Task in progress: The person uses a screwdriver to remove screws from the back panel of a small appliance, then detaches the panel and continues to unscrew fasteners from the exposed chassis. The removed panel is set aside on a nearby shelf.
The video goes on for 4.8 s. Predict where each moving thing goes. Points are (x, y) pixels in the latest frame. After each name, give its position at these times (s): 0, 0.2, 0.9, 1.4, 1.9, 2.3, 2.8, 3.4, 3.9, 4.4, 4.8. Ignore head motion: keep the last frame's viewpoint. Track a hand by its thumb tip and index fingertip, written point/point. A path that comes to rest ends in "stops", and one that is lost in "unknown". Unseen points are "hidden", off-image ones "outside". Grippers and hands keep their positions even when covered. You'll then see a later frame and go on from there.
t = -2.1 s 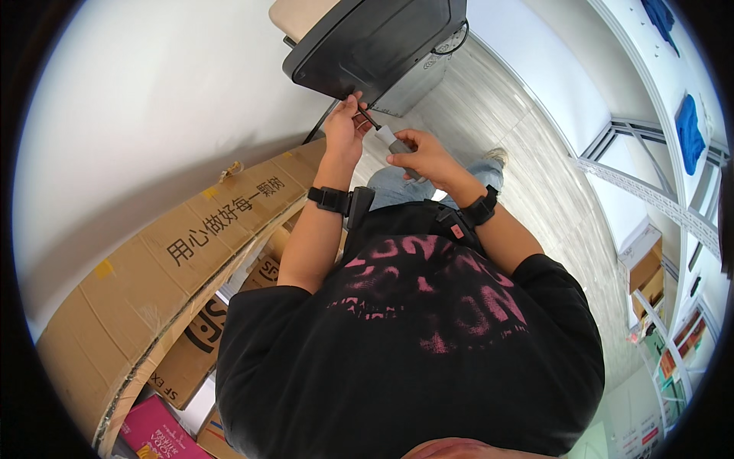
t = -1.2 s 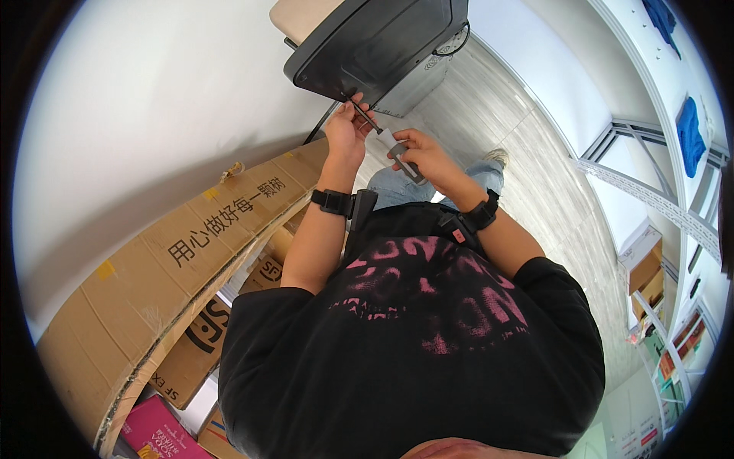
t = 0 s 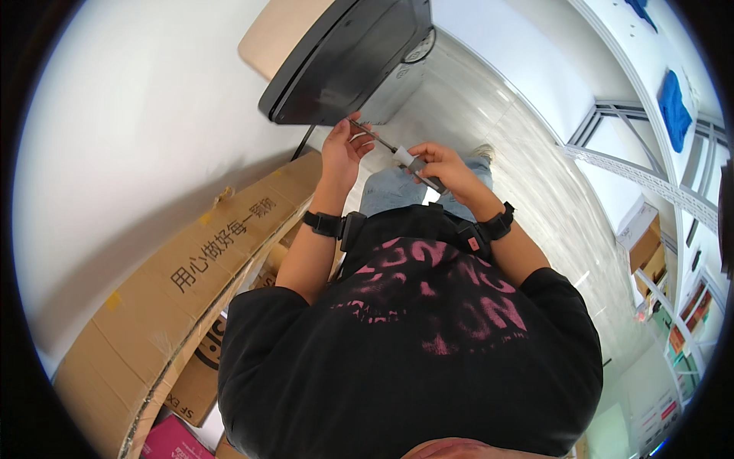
gray-handled screwdriver: (405, 158) (463, 144) (608, 95) (606, 86) (573, 82) (458, 136) (401, 157) (387, 150) stops
small metal screw: (349, 120) (421, 90) hidden hidden outside outside hidden hidden hidden hidden hidden
left hand: (343, 119)/(357, 113) (411, 90)/(419, 89) (586, 6)/(585, 8) outside (523, 34)/(524, 35) (391, 118)/(393, 112) (360, 131)/(361, 122) (358, 126)/(361, 119) stops
right hand: (420, 170)/(408, 154) (478, 162)/(466, 145) (614, 118)/(608, 97) (613, 107)/(606, 90) (583, 104)/(572, 84) (478, 149)/(461, 135) (416, 171)/(408, 157) (401, 165)/(394, 151) (401, 161)/(394, 149) (407, 160)/(400, 154) (401, 166)/(401, 150)

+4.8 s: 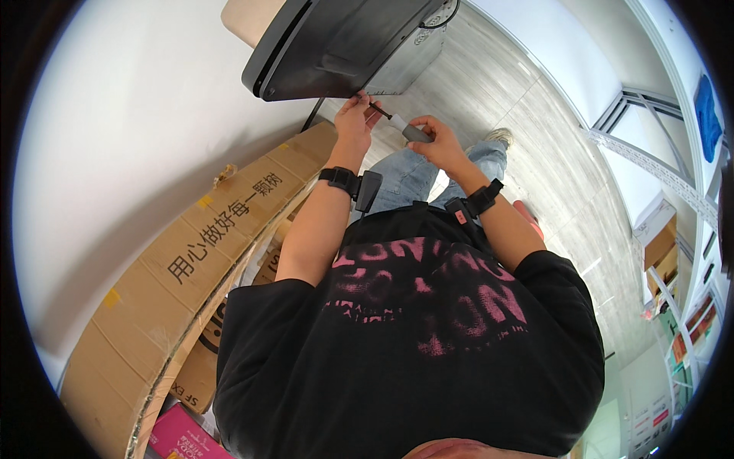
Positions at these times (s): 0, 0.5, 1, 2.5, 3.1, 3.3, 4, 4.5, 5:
gray-handled screwdriver: (398, 123) (396, 126) (394, 126) (393, 126) (393, 125) (394, 124) (396, 125) (430, 132) (577, 93)
small metal screw: (357, 95) (357, 95) (356, 95) (357, 96) (356, 95) (357, 95) (356, 95) (381, 94) (541, 25)
left hand: (366, 98)/(364, 94) (364, 98)/(363, 96) (363, 97)/(363, 95) (364, 97)/(363, 95) (362, 97)/(364, 94) (363, 98)/(364, 94) (363, 101)/(364, 94) (379, 94)/(387, 90) (539, 22)/(543, 26)
right hand: (410, 144)/(411, 127) (416, 134)/(405, 129) (406, 148)/(405, 128) (405, 136)/(402, 131) (401, 137)/(400, 127) (403, 136)/(401, 125) (408, 137)/(404, 127) (443, 143)/(436, 131) (589, 112)/(579, 97)

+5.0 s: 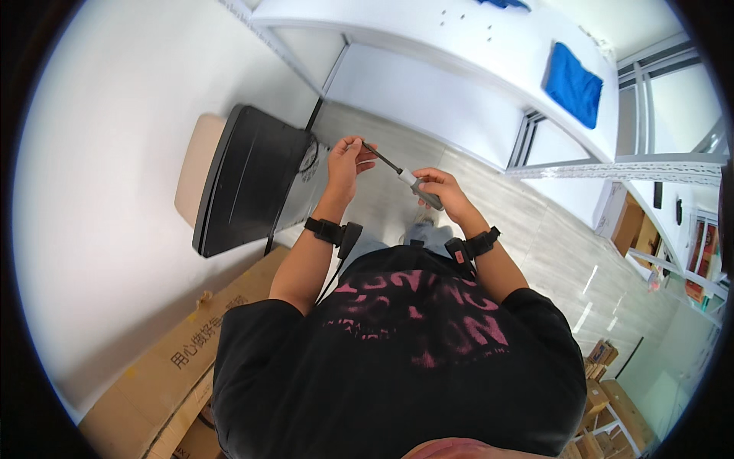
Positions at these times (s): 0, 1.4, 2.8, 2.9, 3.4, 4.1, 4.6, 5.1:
gray-handled screwdriver: (407, 177) (476, 82) (223, 178) (227, 167) (246, 112) (255, 98) (283, 100) (299, 113)
black plastic panel: (255, 181) (255, 181) (266, 196) (264, 192) (264, 183) (262, 183) (269, 182) (276, 182)
small metal screw: (360, 141) (433, 37) stops
left hand: (357, 140)/(362, 141) (429, 42)/(432, 35) (206, 244)/(201, 243) (205, 245)/(201, 245) (202, 246)/(199, 246) (201, 246)/(197, 245) (225, 248)/(222, 247) (239, 244)/(237, 246)
right hand: (421, 186)/(413, 177) (485, 91)/(477, 84) (225, 191)/(218, 174) (228, 180)/(221, 163) (247, 121)/(240, 106) (255, 113)/(252, 96) (274, 118)/(276, 109) (289, 128)/(293, 123)

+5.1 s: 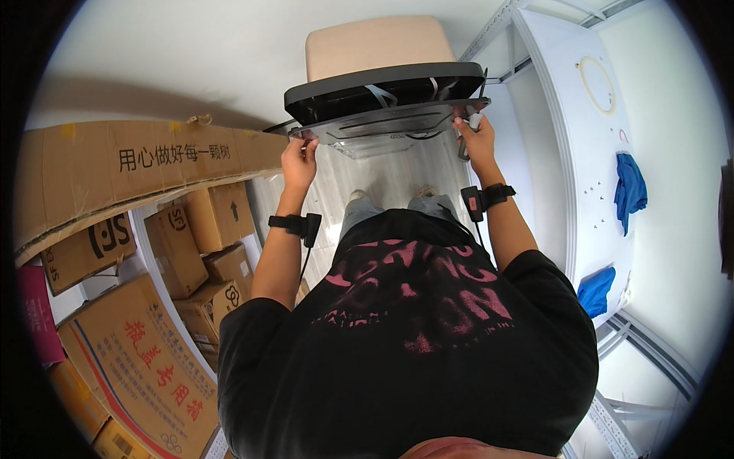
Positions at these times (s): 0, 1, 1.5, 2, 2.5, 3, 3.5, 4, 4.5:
gray-handled screwdriver: (475, 119) (628, 158) (644, 162) (623, 164) (622, 163) (620, 159) (630, 185) (473, 182) (438, 178)
black plastic panel: (387, 123) (564, 107) (611, 102) (600, 102) (599, 103) (598, 102) (599, 113) (599, 113) hidden
left hand: (317, 140)/(312, 139) (461, 100)/(466, 79) (542, 85)/(544, 74) (545, 80)/(545, 74) (550, 80)/(548, 73) (552, 80)/(543, 72) (524, 139)/(527, 131) (447, 164)/(451, 165) (432, 147)/(440, 149)
right hand: (457, 119)/(461, 117) (620, 145)/(618, 152) (637, 154)/(635, 154) (616, 159)/(615, 158) (616, 158)/(614, 157) (614, 156)/(613, 156) (622, 177)/(619, 178) (469, 198)/(475, 186) (436, 196)/(443, 178)

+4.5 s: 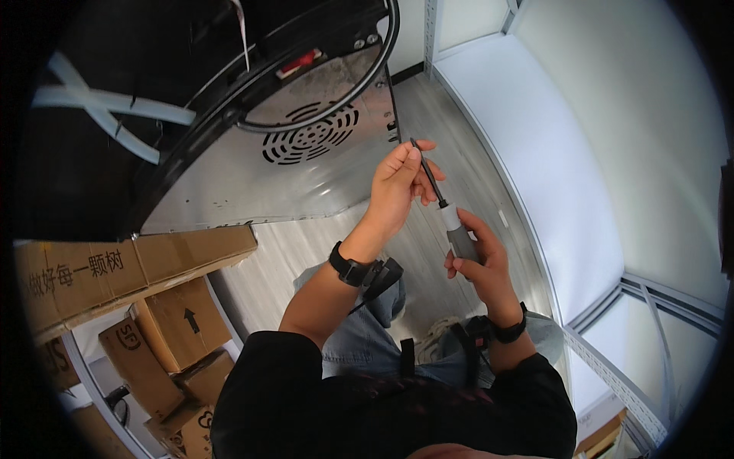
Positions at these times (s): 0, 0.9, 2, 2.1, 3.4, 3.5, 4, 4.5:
gray-handled screwdriver: (450, 217) (440, 193) (422, 183) (417, 179) stops
small chassis screw: hidden (380, 82) (378, 76) (376, 73) (367, 67) stops
left hand: (411, 148)/(433, 147) (388, 100)/(407, 82) (395, 101)/(399, 83) (393, 102)/(396, 84) (394, 108)/(388, 96) stops
right hand: (455, 262)/(461, 214) (454, 249)/(465, 214) (446, 229)/(454, 179) (448, 224)/(452, 173) (411, 221)/(409, 189) (415, 222)/(405, 189) (413, 227)/(407, 184) (417, 234)/(407, 199)

